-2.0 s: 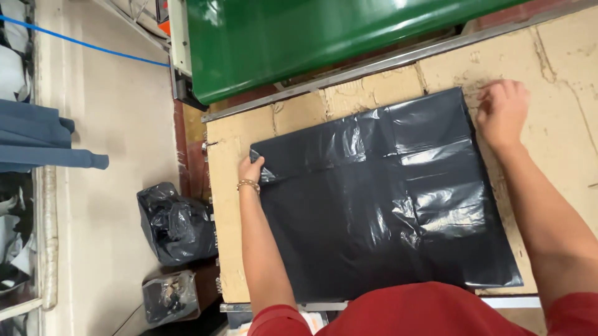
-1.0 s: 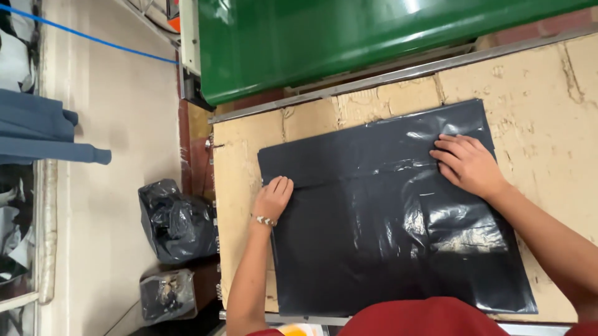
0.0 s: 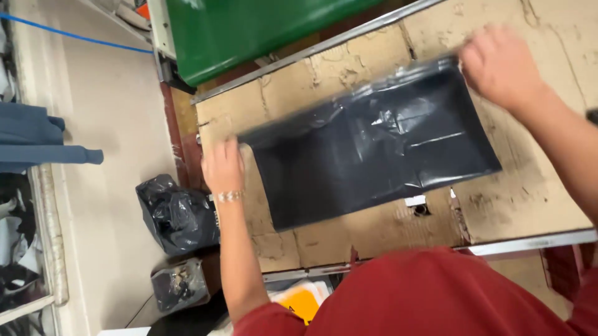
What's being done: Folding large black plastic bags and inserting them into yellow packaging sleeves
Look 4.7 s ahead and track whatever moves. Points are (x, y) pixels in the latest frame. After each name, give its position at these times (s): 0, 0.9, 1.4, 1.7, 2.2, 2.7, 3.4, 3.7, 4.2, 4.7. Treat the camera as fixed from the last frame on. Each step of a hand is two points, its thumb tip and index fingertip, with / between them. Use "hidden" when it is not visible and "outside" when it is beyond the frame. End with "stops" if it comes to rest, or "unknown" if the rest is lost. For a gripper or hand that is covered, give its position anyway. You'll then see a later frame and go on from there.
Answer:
large black plastic bag bundle: (366, 149) (381, 163) (370, 157) (376, 159) (409, 162) (411, 166) (347, 179) (349, 169) (346, 167) (351, 170)
yellow printed packaging sleeve: (299, 304) (299, 304) (299, 304) (299, 304) (299, 304) (299, 304) (299, 304) (299, 304) outside outside
left hand: (233, 148)/(236, 142) (332, 206)/(306, 187) (314, 183)/(288, 162) (322, 221)/(321, 216) (336, 160)/(348, 173) (348, 170)/(343, 174) (281, 244)/(278, 237) (299, 318)/(300, 321) (318, 313)/(314, 316) outside
right hand: (467, 57)/(464, 54) (417, 164)/(434, 126) (423, 121)/(447, 86) (341, 227)/(335, 194) (415, 209)/(416, 214) (434, 208)/(440, 209) (375, 162)/(390, 158) (382, 158)/(380, 152) (378, 158)/(376, 150) (377, 165)/(381, 158)

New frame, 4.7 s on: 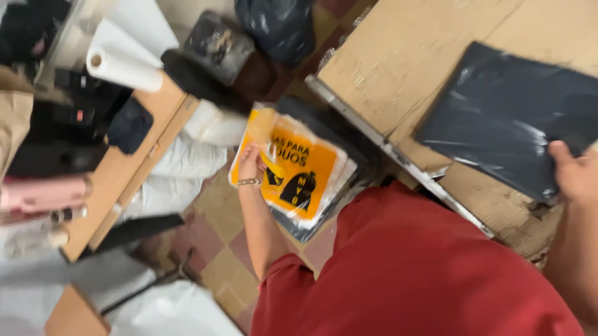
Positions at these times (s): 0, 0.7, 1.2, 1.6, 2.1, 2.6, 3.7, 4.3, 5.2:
large black plastic bag bundle: (514, 119) (575, 212) (539, 186) (550, 174) (563, 148) (536, 114) (550, 137) hidden hidden
yellow printed packaging sleeve: (262, 149) outside outside outside outside outside outside outside outside
left hand: (262, 145)/(262, 148) (547, 63)/(535, 66) (528, 74)/(523, 74) (538, 77)/(536, 64) (499, 67)/(516, 53) (452, 47)/(456, 38) (490, 99)/(519, 84) (506, 101)/(487, 86) outside
right hand: (553, 140)/(556, 140) outside (579, 223)/(566, 218) (593, 212)/(577, 209) outside/(595, 178) (545, 162)/(537, 172) outside outside outside

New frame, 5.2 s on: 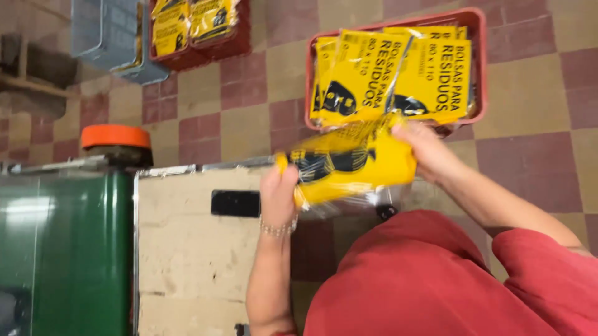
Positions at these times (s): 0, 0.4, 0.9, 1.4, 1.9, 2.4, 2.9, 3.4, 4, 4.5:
yellow printed packaging sleeve: (348, 166) (416, 64) (396, 96) hidden hidden hidden hidden hidden hidden hidden
left hand: (292, 173)/(293, 180) (373, 150)/(369, 160) (324, 274)/(320, 270) outside outside outside outside outside outside outside
right hand: (382, 130)/(378, 131) (451, 97)/(454, 100) (334, 191)/(326, 187) (233, 323)/(226, 315) (242, 322)/(229, 313) (236, 316)/(225, 310) outside/(164, 331) outside/(243, 335) (230, 293)/(236, 277) (268, 274)/(280, 268)

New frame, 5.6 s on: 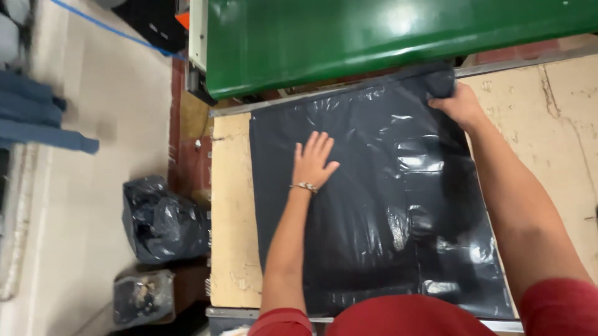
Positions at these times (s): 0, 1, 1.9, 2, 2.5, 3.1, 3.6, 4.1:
large black plastic bag bundle: (374, 196) (355, 216) (359, 212) (354, 200) (356, 288) (381, 263) (394, 257) (403, 312)
left hand: (337, 163)/(332, 139) (252, 180)/(244, 157) (263, 145)/(262, 140) (252, 140)/(251, 133) (273, 269)/(277, 272) (312, 245)/(290, 226) (308, 227)/(285, 201) (338, 303)/(330, 295)
right hand: (430, 104)/(440, 93) (464, 122)/(462, 121) (441, 115)/(442, 108) (457, 106)/(459, 98) (475, 261)/(473, 256) (430, 235)/(451, 201) (431, 200)/(458, 168) (347, 300)/(339, 283)

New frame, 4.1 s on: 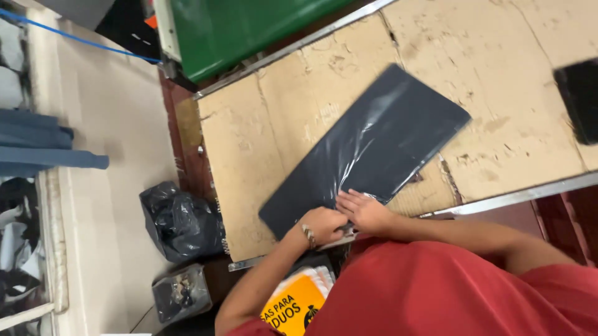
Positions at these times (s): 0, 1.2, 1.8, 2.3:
large black plastic bag bundle: (364, 154) (395, 150) (336, 172) (338, 161)
left hand: (343, 222)/(334, 219) (361, 120)/(347, 117) (278, 259)/(279, 252) (329, 305)/(317, 308)
right hand: (349, 215)/(338, 201) (444, 138)/(452, 122) (356, 151)/(361, 150) (363, 152)/(361, 145)

